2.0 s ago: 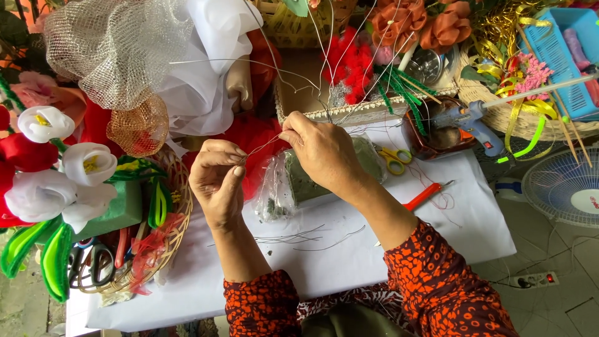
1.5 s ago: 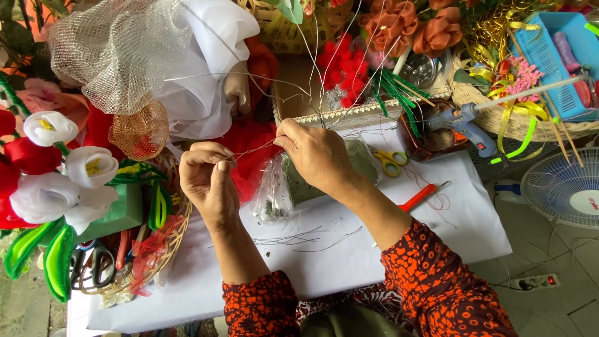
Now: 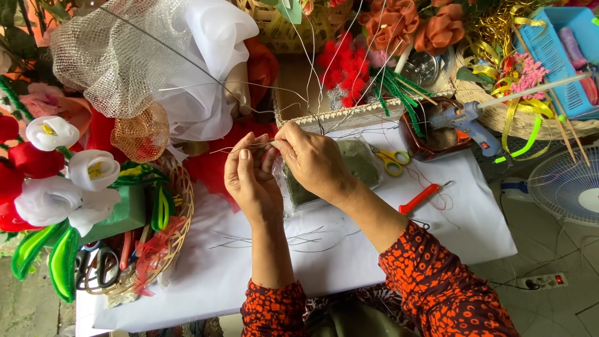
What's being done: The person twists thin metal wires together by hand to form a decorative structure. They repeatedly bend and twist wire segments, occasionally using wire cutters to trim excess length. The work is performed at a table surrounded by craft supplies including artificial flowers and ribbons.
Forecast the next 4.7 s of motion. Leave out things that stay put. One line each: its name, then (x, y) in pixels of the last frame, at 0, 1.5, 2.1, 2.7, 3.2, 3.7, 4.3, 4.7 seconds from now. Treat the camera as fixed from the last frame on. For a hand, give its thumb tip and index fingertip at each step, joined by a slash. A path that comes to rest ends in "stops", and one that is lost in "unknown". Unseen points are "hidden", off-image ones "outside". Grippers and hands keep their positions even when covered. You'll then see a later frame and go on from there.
short thin silver wire: (255, 145) (263, 142) (259, 142) (259, 144) (269, 143) hidden hidden hidden
left hand: (243, 150)/(250, 138) (254, 146)/(252, 139) (252, 147)/(256, 139) (249, 138)/(254, 138) (249, 140)/(255, 133) (266, 157)/(216, 145) (336, 187)/(320, 156) (336, 186)/(322, 156)
right hand: (276, 140)/(282, 143) (280, 145)/(274, 136) (271, 152)/(269, 144) (271, 157)/(270, 151) (284, 150)/(276, 125) (314, 154)/(305, 130) (325, 150)/(317, 130) (325, 151)/(316, 130)

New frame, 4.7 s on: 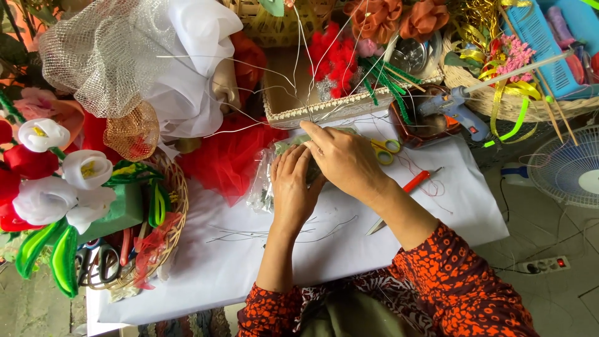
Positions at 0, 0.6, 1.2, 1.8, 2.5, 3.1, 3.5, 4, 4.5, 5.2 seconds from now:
short thin silver wire: hidden (342, 161) (348, 186) (336, 216) (344, 219) (348, 223) (346, 214) (339, 180) (333, 172) (338, 163)
left hand: (327, 178)/(311, 148) (331, 176)/(311, 147) (337, 195)/(344, 206) (324, 210)/(334, 211) (332, 213)/(338, 215) (345, 216)/(345, 224) (348, 214)/(345, 223) (330, 194)/(337, 198) (320, 186)/(329, 194) (328, 172)/(339, 166)
right hand: (311, 142)/(301, 122) (355, 165)/(344, 152) (352, 193)/(346, 178) (341, 220)/(339, 228) (351, 233)/(349, 235) (351, 225)/(344, 214) (342, 210)/(345, 215) (340, 161)/(338, 168) (339, 159)/(336, 163) (341, 147)/(339, 150)

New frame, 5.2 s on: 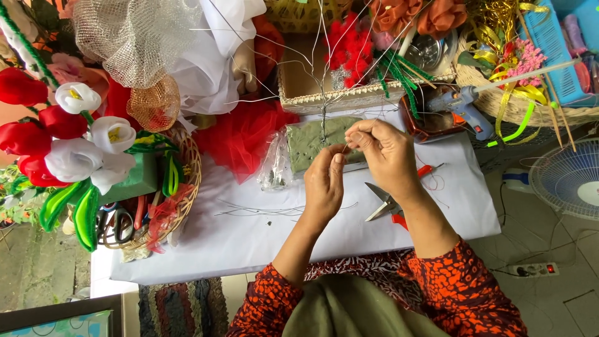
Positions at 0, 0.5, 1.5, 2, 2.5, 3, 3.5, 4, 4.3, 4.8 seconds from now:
short thin silver wire: (346, 145) (342, 89) (338, 103) (334, 105) (337, 106) (341, 107) (341, 101) (331, 98) (332, 108) (339, 105)
left hand: (336, 154)/(347, 149) (321, 128)/(308, 105) (327, 131)/(329, 123) (327, 130)/(328, 122) (327, 130)/(328, 123) (327, 129)/(328, 120) (326, 130)/(328, 118) (328, 131)/(329, 122) stops
right hand: (350, 130)/(348, 133) (354, 76)/(349, 82) (342, 86)/(335, 89) (340, 92)/(334, 96) (346, 94)/(339, 96) (348, 94)/(342, 98) (348, 86)/(343, 88) (337, 83)/(331, 83) (333, 89)/(329, 97) (355, 81)/(345, 91)

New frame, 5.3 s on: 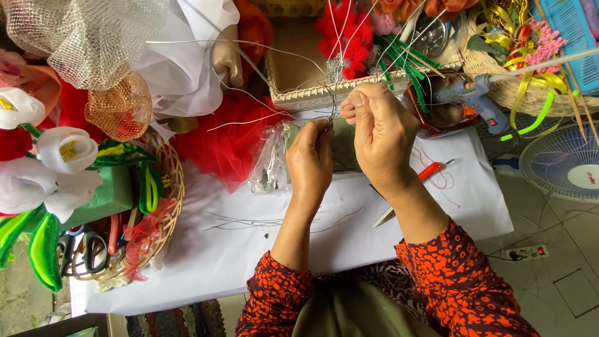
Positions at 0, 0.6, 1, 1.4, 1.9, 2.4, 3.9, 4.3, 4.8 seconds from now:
short thin silver wire: (344, 109) (347, 105) (339, 99) (340, 101) (337, 93) (340, 92) (352, 105) stops
right hand: (361, 90)/(351, 101) (366, 81)/(356, 88) (346, 79)/(344, 85) (350, 82)/(345, 92) (350, 68)/(343, 77) (349, 65)/(352, 83) (370, 77)/(360, 88) (370, 82)/(362, 92) (366, 77)/(357, 90)

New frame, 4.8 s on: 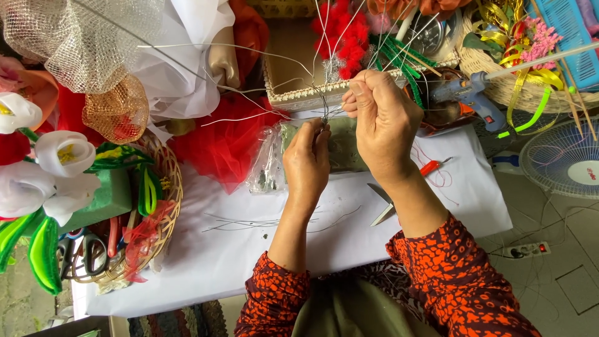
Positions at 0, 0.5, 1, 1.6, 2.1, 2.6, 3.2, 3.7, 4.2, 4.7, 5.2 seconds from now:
short thin silver wire: (344, 105) (338, 104) (353, 102) (326, 118) (322, 124) (329, 113) (328, 113) (327, 122) (336, 117) (339, 109) (335, 110)
right hand: (359, 77)/(351, 89) (345, 84)/(340, 94) (375, 83)/(367, 96) (330, 113)/(329, 117) (328, 117)/(326, 119) (338, 101)/(337, 109) (332, 102)/(333, 108) (329, 113)/(333, 121) (344, 112)/(343, 114) (349, 106)/(344, 104) (340, 108)/(335, 106)

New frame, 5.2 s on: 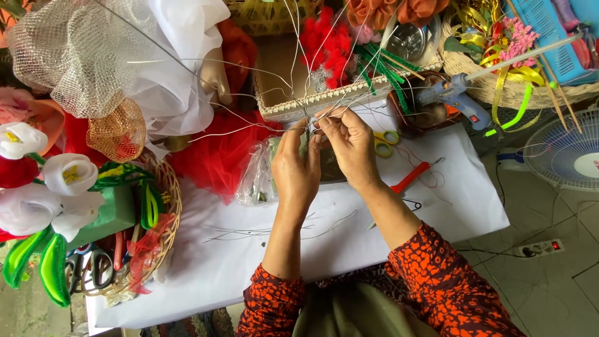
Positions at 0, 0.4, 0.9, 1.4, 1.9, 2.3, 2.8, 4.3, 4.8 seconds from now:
left hand: (316, 135)/(309, 125) (314, 133)/(312, 135) (314, 127)/(312, 127) (313, 130)/(312, 129) (314, 132)/(314, 130) (316, 131)/(314, 129) (313, 132)/(313, 130) (308, 137)/(311, 140) (312, 139)/(311, 144)
right hand: (322, 118)/(317, 116) (320, 126)/(319, 114) (326, 142)/(321, 133) (331, 126)/(341, 104) (330, 128)/(335, 120) (336, 118)/(346, 107) (331, 118)/(336, 116) (293, 135)/(285, 138) (295, 135)/(285, 145)

